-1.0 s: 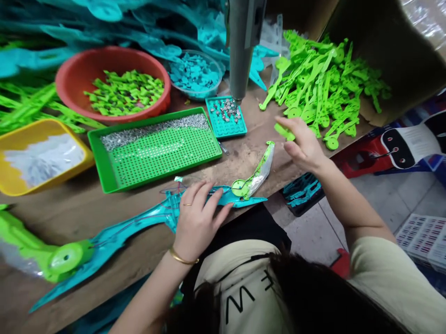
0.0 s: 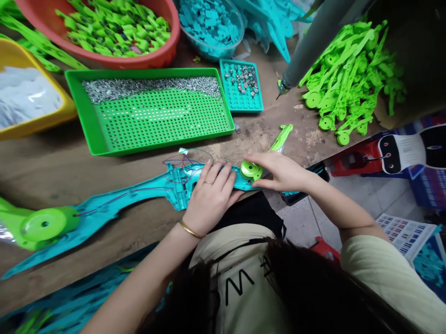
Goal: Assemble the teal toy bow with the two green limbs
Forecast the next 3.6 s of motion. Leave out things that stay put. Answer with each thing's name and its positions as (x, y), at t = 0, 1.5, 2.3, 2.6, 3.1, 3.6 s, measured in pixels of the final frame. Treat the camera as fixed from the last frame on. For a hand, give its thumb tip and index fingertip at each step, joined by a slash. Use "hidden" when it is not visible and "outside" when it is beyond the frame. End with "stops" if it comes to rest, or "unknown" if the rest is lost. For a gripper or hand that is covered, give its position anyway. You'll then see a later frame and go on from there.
teal toy bow body: (181, 184) (181, 184) (186, 176) (185, 177) (182, 175) (187, 179)
green limb cover with round hub: (269, 156) (267, 157) (286, 150) (287, 153) (288, 154) (297, 157)
green limb with clear blade: (15, 223) (15, 223) (62, 215) (60, 217) (55, 212) (38, 211)
left hand: (241, 190)/(237, 172) (251, 193)/(259, 175) (288, 160)/(281, 168) (278, 169)/(272, 171) (271, 174)/(263, 174) (271, 176)/(261, 171)
right hand: (254, 186)/(243, 160) (279, 132)/(282, 123) (285, 154)/(281, 147) (283, 158)/(281, 151) (278, 169)/(276, 156) (280, 170)/(281, 162)

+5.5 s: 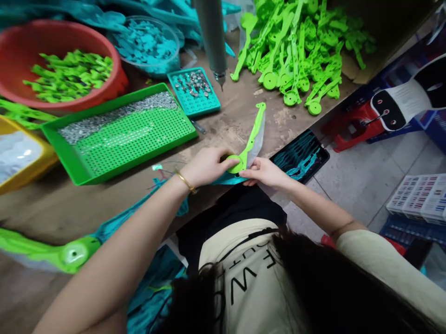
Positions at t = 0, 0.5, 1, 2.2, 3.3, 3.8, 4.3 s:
green limb cover with round hub: (251, 141) (241, 144) stops
green limb with clear blade: (40, 252) (40, 263) stops
small circuit board with wires: (157, 168) (167, 169) (170, 181) (182, 176) (184, 180) (182, 181) (180, 183)
left hand: (238, 160)/(233, 162) (144, 197)/(148, 196) (171, 187)/(173, 182) (183, 185)/(193, 179) (189, 187)/(197, 187) (189, 191)/(198, 189) (187, 196)/(193, 189)
right hand: (235, 173)/(239, 172) (192, 150)/(194, 152) (174, 172)/(172, 179) (183, 166)/(187, 166) (187, 179)/(186, 180) stops

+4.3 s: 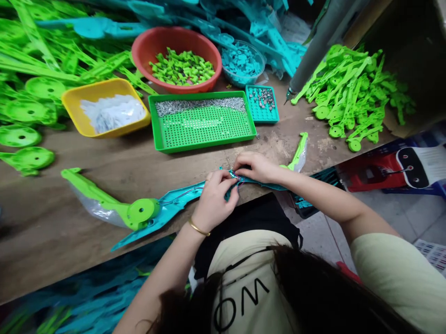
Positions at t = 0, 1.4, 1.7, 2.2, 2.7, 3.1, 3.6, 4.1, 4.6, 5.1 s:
left hand: (237, 187)/(241, 182) (238, 178)/(240, 174) (238, 178)/(239, 179) (239, 176)/(238, 178) (237, 177)/(241, 173) (239, 177)/(241, 173) (238, 177)/(241, 173) (236, 178)/(243, 175) stops
right hand: (236, 173)/(236, 174) (240, 176)/(244, 175) (241, 174)/(241, 172) (254, 170)/(250, 165) (259, 160)/(251, 157) (247, 175)/(244, 172) (247, 174)/(246, 174) (246, 172)/(246, 174) (247, 174)/(247, 170) (256, 178)/(257, 174)

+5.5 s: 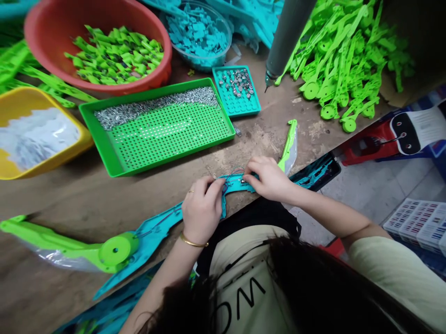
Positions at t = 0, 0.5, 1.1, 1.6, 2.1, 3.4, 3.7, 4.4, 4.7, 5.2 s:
left hand: (221, 188)/(224, 181) (218, 190)/(230, 179) (218, 190)/(232, 180) (221, 188)/(228, 178) (221, 188)/(231, 180) (222, 189)/(233, 180) (222, 189)/(233, 182) (222, 190)/(238, 182) stops
right hand: (243, 177)/(246, 179) (247, 178)/(244, 178) (250, 185)/(244, 180) (252, 176)/(254, 179) (253, 177)/(254, 180) (241, 181)/(241, 183) (241, 192)/(240, 190) (250, 190)/(247, 189) (256, 202)/(250, 188) (259, 200)/(251, 187)

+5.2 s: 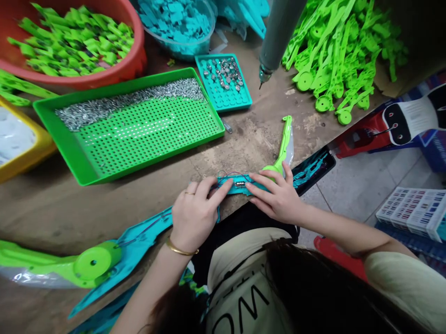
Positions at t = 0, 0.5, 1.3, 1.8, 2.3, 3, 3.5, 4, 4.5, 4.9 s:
left hand: (215, 193)/(233, 182) (215, 194)/(229, 182) (214, 195)/(222, 182) (215, 194)/(220, 186) (215, 194)/(223, 186) (218, 193)/(223, 186) (217, 192)/(224, 184) (218, 193)/(231, 182) stops
right hand: (255, 201)/(246, 187) (253, 193)/(247, 183) (229, 179)/(230, 178) (229, 187)/(230, 183) (226, 184)/(228, 183) (230, 182)/(228, 178) (239, 180)/(240, 182) (237, 178)/(236, 177) (246, 179)/(245, 181) (248, 183)/(245, 183)

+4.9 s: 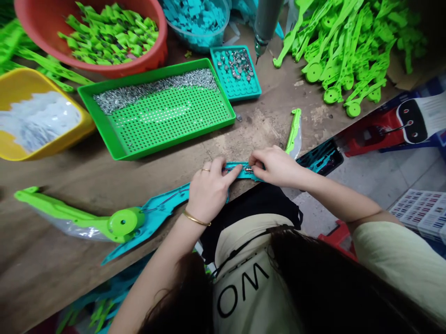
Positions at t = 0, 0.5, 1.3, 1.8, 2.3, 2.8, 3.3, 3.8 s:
right hand: (254, 167)/(251, 168) (259, 168)/(260, 168) (265, 179)/(261, 170) (249, 172)/(247, 173) (247, 174)/(244, 171) (248, 176)/(242, 173) (260, 182)/(253, 170) (260, 176)/(255, 171)

